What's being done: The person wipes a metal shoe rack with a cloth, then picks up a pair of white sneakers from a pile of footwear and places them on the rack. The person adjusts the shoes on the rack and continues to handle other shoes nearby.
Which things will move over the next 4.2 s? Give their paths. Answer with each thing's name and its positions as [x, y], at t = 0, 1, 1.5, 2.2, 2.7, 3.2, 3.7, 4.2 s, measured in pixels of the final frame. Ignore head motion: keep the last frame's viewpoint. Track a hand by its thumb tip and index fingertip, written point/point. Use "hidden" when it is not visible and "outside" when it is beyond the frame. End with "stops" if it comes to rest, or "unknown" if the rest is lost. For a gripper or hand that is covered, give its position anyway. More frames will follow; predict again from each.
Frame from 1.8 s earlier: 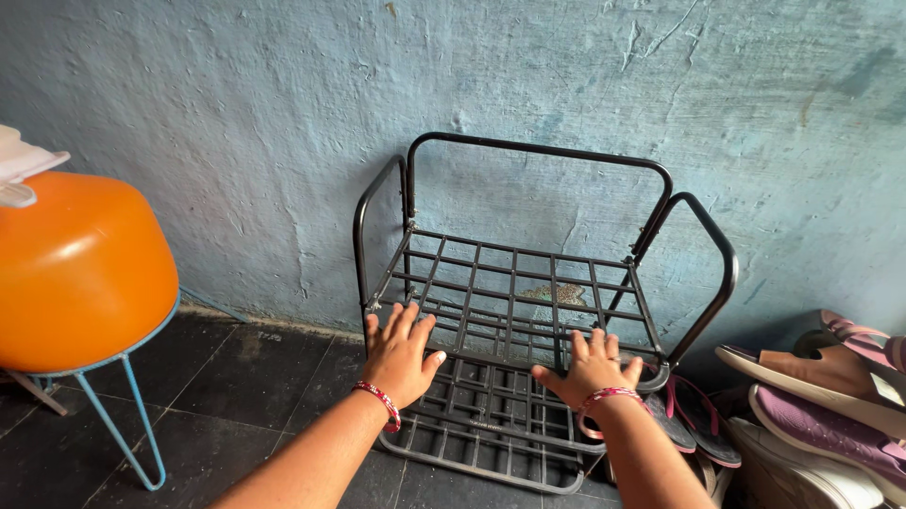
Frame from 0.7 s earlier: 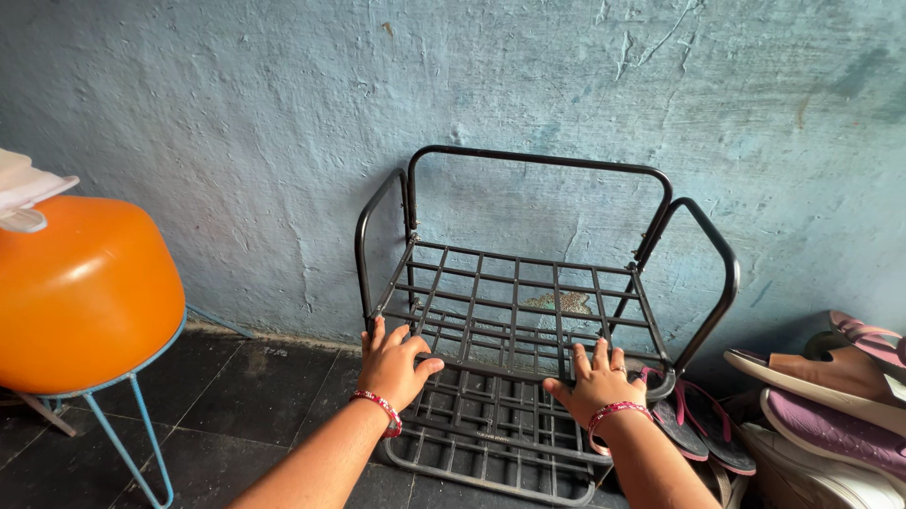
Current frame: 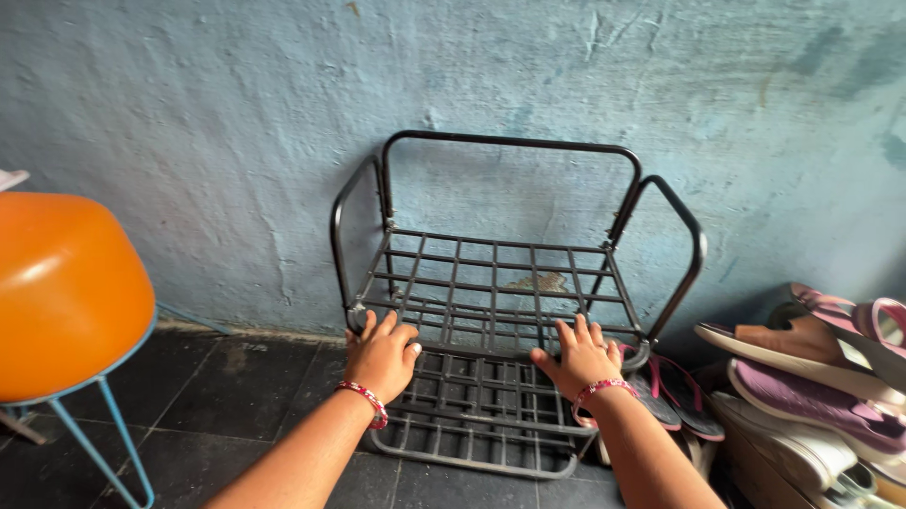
left hand: [416, 347]/[413, 332] [450, 363]/[439, 314] [456, 374]/[450, 325] [472, 386]/[472, 333] [474, 382]/[471, 329] [435, 382]/[428, 337] [463, 389]/[457, 337] [468, 389]/[465, 334]
right hand: [531, 360]/[559, 321] [714, 427]/[713, 429] outside outside [781, 466]/[814, 499] [791, 455]/[812, 506] [777, 451]/[865, 493] [814, 458]/[857, 433]

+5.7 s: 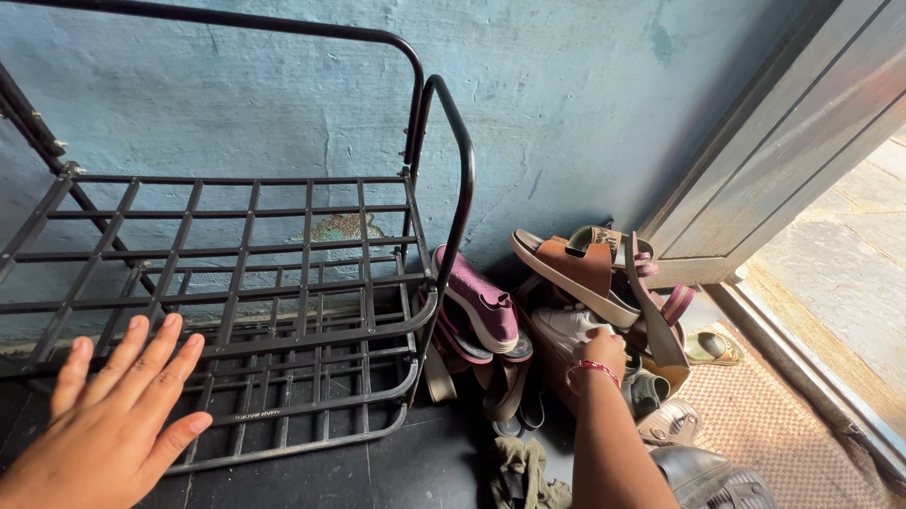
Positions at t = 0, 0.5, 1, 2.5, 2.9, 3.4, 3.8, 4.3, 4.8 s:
white lace-up sneaker: [569, 334] [562, 346] [557, 291] [486, 287] stops
left hand: [197, 425]/[188, 345] [208, 432]/[194, 349] [215, 439]/[194, 352] [350, 290]/[326, 252] [345, 287]/[321, 255] [340, 287]/[316, 258] [337, 288]/[315, 261] [336, 280]/[320, 262] [340, 284]/[324, 265]
right hand: [583, 345]/[589, 334] [560, 350]/[587, 339] [584, 259]/[592, 254] [595, 391]/[619, 354] [591, 401]/[612, 364] [587, 399]/[602, 367] [609, 387]/[634, 376] [585, 339]/[610, 318] [586, 294]/[623, 276]

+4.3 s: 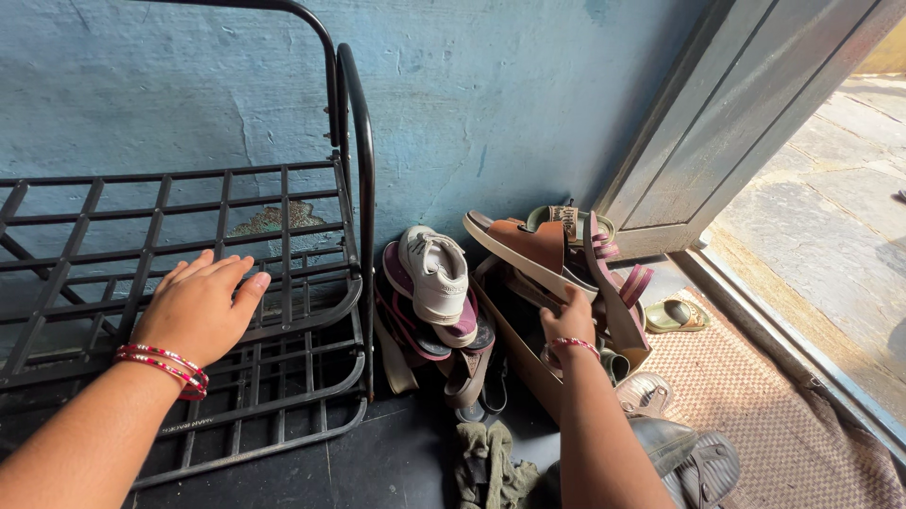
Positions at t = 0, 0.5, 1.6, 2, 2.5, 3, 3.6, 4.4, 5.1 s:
brown two-strap sandal: [529, 253] [522, 242] [494, 240] [468, 218] [463, 389] [441, 459] stops
pink wedge sandal: [616, 287] [616, 287] [616, 287] [616, 287] [616, 287] [616, 287] [579, 279] [456, 367] [438, 365]
brown two-strap sandal: [533, 285] [533, 285] [533, 285] [533, 285] [533, 285] [533, 285] [533, 285] [533, 285] [574, 279]
right hand: [544, 312]/[568, 289] [544, 267]/[580, 246] [514, 236]/[527, 241] [499, 209]/[511, 209] [475, 372]/[480, 361] [508, 358]/[511, 359] [598, 295]/[601, 292] [503, 386]/[503, 381] [560, 298]/[569, 297]

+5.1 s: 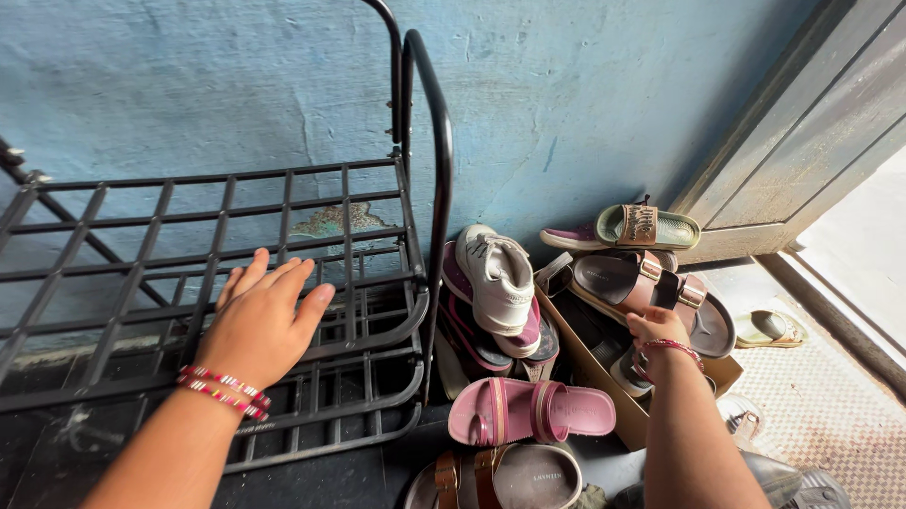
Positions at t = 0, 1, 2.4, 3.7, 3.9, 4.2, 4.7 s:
brown two-strap sandal: [653, 301] [583, 402] [580, 440] stops
white velcro sneaker: hidden [632, 297] [632, 297] [625, 296] [581, 321] [574, 351] [572, 351]
left hand: [322, 291]/[306, 267] [316, 287]/[297, 260] [371, 272]/[361, 218] [382, 271]/[374, 222] [370, 288]/[363, 232] [319, 328]/[309, 276] [312, 323]/[303, 276]
right hand: [629, 317]/[640, 316] [592, 375]/[596, 382] [689, 339]/[705, 335] [581, 301]/[610, 281] [535, 324]/[555, 305] [580, 339]/[592, 304] [595, 346]/[603, 347]

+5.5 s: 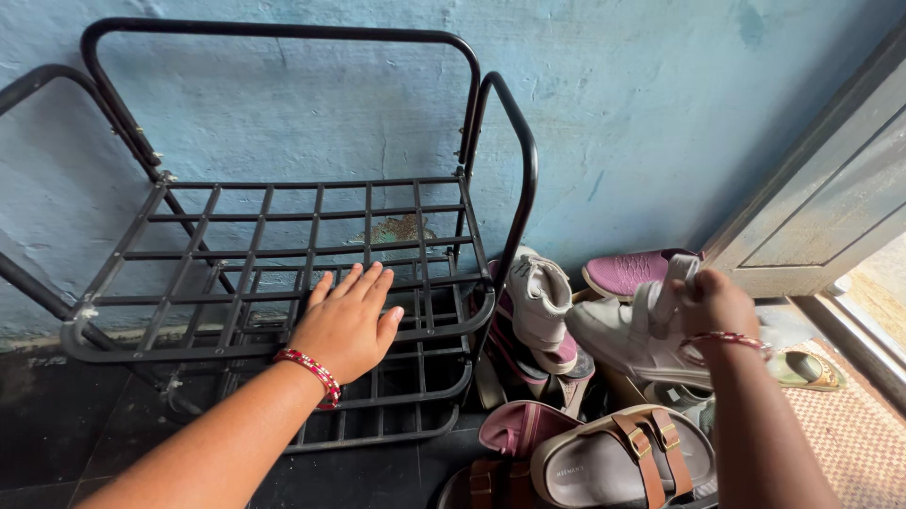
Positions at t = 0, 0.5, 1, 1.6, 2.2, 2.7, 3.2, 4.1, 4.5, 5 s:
white velcro sneaker: [644, 335] [538, 250] [310, 238] [330, 255] [334, 254] [323, 261] [323, 259] [340, 256] [326, 248] [329, 247]
left hand: [394, 311]/[384, 271] [260, 257]/[274, 237] [213, 281]/[202, 250] [273, 280]/[246, 225] [279, 294]/[248, 229] [258, 266]/[253, 235] [198, 226]/[233, 242] [281, 326]/[236, 234] [272, 309]/[238, 228] [276, 311]/[242, 233]
right hand: [672, 284]/[692, 293] [568, 87]/[605, 93] [337, 236]/[348, 222] [297, 247]/[308, 217] [296, 254]/[313, 231] [381, 177]/[366, 176] [321, 239]/[312, 199] [339, 235]/[349, 233] [334, 250]/[305, 209] [383, 187]/[362, 219]

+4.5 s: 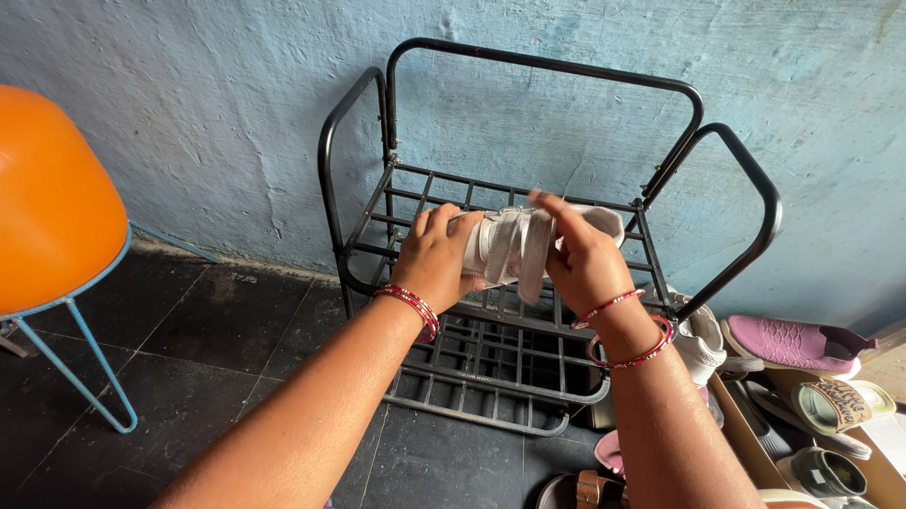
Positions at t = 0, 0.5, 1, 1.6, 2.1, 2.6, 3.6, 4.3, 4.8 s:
white velcro sneaker: [515, 247] [515, 247] [520, 245] [505, 236] [510, 236] [517, 250] [527, 249] [537, 250] [549, 253]
left hand: [479, 287]/[479, 215] [479, 289]/[478, 220] [489, 261]/[497, 213] [467, 266]/[441, 216] [471, 285]/[452, 211] [482, 279]/[469, 219] [478, 267]/[484, 225] [490, 275]/[511, 233] [545, 247]/[550, 223]
right hand: [552, 252]/[541, 213] [606, 209]/[574, 232] [590, 212]/[560, 221] [588, 234]/[593, 221] [556, 250]/[570, 205] [573, 234]/[572, 231] [597, 230]/[582, 231] [595, 214]/[598, 226] [589, 238]/[578, 251]

